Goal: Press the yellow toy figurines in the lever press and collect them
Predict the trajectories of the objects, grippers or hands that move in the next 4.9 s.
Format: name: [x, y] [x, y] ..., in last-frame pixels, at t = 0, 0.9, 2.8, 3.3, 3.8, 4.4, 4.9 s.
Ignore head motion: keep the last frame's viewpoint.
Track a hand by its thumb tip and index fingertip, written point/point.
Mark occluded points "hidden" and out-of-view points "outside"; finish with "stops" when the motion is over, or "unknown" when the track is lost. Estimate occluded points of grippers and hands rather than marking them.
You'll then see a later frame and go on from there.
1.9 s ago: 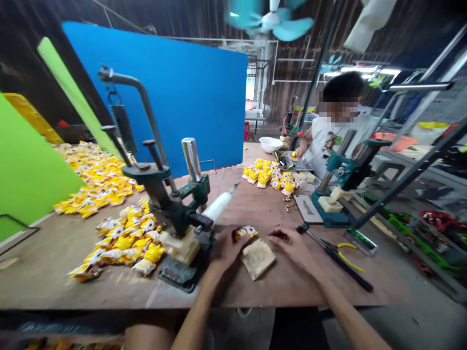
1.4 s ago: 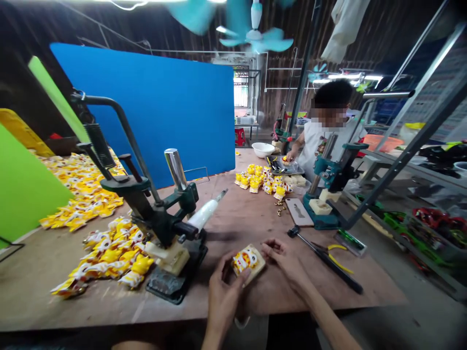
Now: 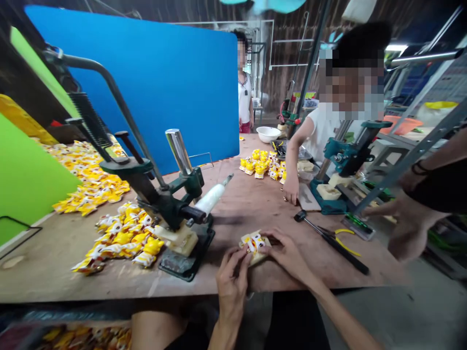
yellow toy figurine: [254, 242] [254, 239] hidden hidden [243, 265] [251, 242] [250, 241]
left hand: [248, 256]/[249, 249] [250, 250]/[246, 240] unknown
right hand: [261, 247]/[259, 236] [318, 160]/[347, 122] unknown

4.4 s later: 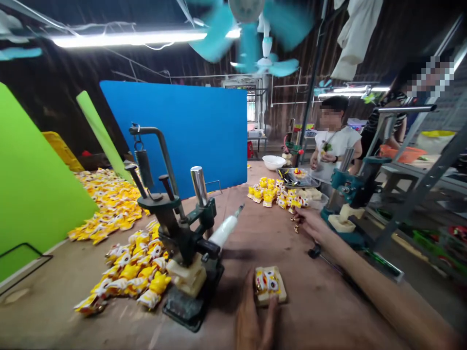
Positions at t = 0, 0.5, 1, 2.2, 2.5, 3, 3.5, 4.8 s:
yellow toy figurine: [266, 282] [265, 281] [264, 281] [272, 283] [277, 283] [284, 286] stops
beige mold block: [272, 289] [272, 289] [272, 289] [271, 297] [279, 293] [288, 291] stops
green lever press: [182, 241] [182, 241] [182, 241] [182, 241] [182, 241] [182, 241] [182, 241] [156, 264]
yellow toy figurine: hidden hidden hidden hidden hidden hidden [249, 241] [186, 294]

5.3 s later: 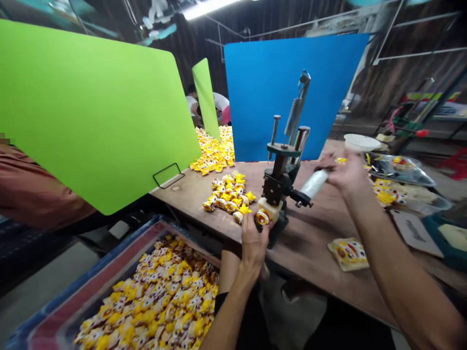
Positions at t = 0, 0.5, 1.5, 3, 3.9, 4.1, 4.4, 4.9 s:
yellow toy figurine: [263, 217] [236, 233] hidden hidden hidden hidden hidden hidden
bunch of yellow figurines: [228, 203] [228, 203] [225, 204] outside hidden hidden hidden hidden
bunch of yellow figurines: [231, 184] [231, 184] [231, 184] [231, 184] [225, 186] [231, 192] [231, 190] [221, 195]
left hand: [269, 226]/[260, 217] [228, 230]/[235, 231] [228, 209]/[219, 202] [160, 295]/[156, 294] [229, 187]/[225, 175] [238, 184]/[227, 176] [232, 186]/[226, 177] [214, 186]/[211, 185]
right hand: [349, 143]/[328, 162] [269, 260]/[267, 253] [228, 215]/[229, 205] outside/[151, 329] [228, 196]/[234, 185] [225, 203]/[231, 189] [226, 202]/[232, 191] [227, 187]/[230, 189]

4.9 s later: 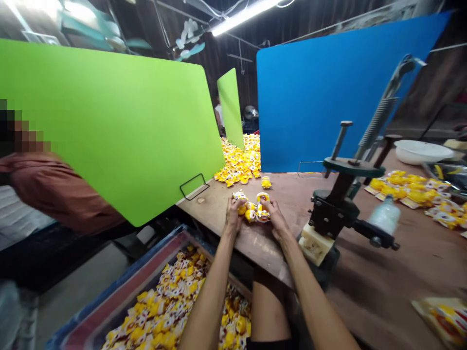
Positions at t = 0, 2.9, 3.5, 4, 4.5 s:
yellow toy figurine: [449, 321] outside outside [466, 316] [466, 316]
beige mold block: [443, 327] outside outside outside outside
green lever press: [333, 212] hidden [317, 202] [325, 198] [333, 201]
right hand: [259, 200]/[261, 201] outside/[462, 316] outside [452, 249]/[451, 244] outside

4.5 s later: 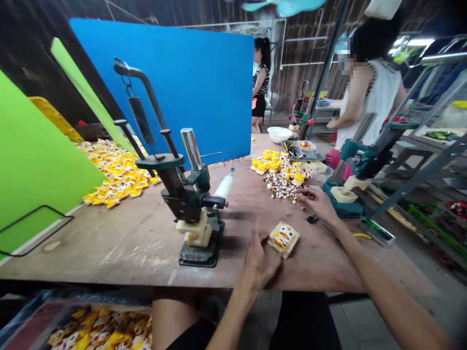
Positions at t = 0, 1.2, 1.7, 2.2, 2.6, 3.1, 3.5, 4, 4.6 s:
yellow toy figurine: [283, 236] [263, 238] [267, 237] [268, 237] [268, 236] [265, 240] [265, 239] [264, 241] [252, 259]
black-handled hammer: [321, 224] [321, 224] [334, 232] [305, 229] [305, 215] [317, 238] stops
right hand: [295, 196]/[294, 193] [255, 221]/[262, 231] [330, 230]/[334, 228] [295, 231]/[282, 217] [300, 224]/[290, 212] [267, 238]/[259, 230] [268, 237]/[260, 232] [272, 249]/[264, 235] [258, 264]/[249, 242]

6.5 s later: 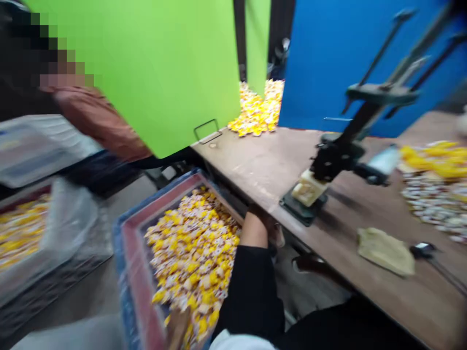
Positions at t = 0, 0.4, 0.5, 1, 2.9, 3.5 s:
yellow toy figurine: hidden [353, 231] [318, 225] [304, 189] [269, 175] [270, 154]

